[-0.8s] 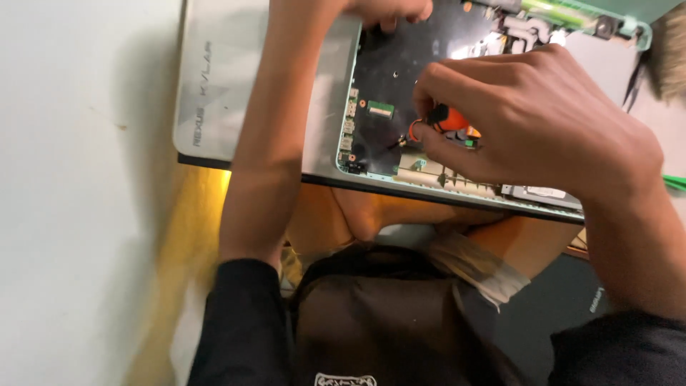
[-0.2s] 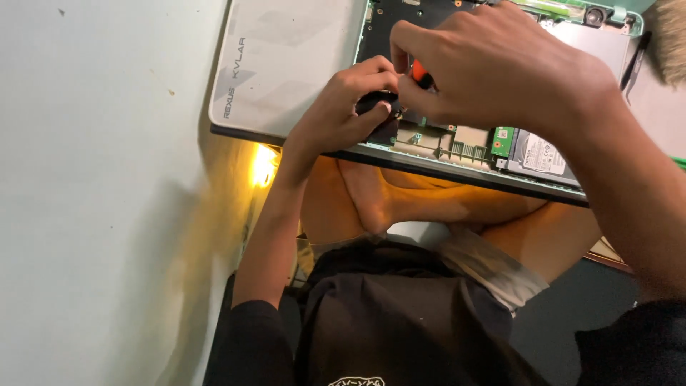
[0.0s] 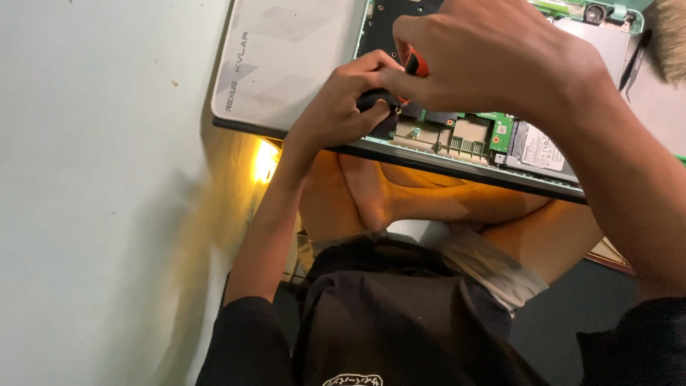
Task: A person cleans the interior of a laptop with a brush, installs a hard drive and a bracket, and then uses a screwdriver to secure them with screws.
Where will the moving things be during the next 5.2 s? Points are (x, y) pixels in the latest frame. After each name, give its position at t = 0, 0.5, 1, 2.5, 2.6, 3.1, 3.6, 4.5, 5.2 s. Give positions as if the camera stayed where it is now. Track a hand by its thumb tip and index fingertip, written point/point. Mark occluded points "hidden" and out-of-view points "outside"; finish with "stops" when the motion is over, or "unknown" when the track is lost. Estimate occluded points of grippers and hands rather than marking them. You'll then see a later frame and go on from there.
orange and black screwdriver: (416, 65) (407, 72) (410, 68) (415, 59) (409, 62) (400, 62) (406, 68) (418, 77) (422, 88)
left hand: (379, 108)/(401, 98) (405, 116)/(403, 88) (402, 105)/(411, 92) (407, 109)/(404, 102) (399, 109)/(411, 97) (403, 108)/(400, 105) (419, 116)/(414, 97) (417, 116)/(421, 88) (413, 116)/(409, 96)
right hand: (401, 69)/(439, 51) (398, 74)/(426, 58) (400, 57)/(434, 43) (374, 68)/(464, 66) (397, 73)/(438, 46) (396, 60)/(435, 39) (394, 52)/(449, 54) (387, 68)/(488, 78) (413, 63)/(450, 63)

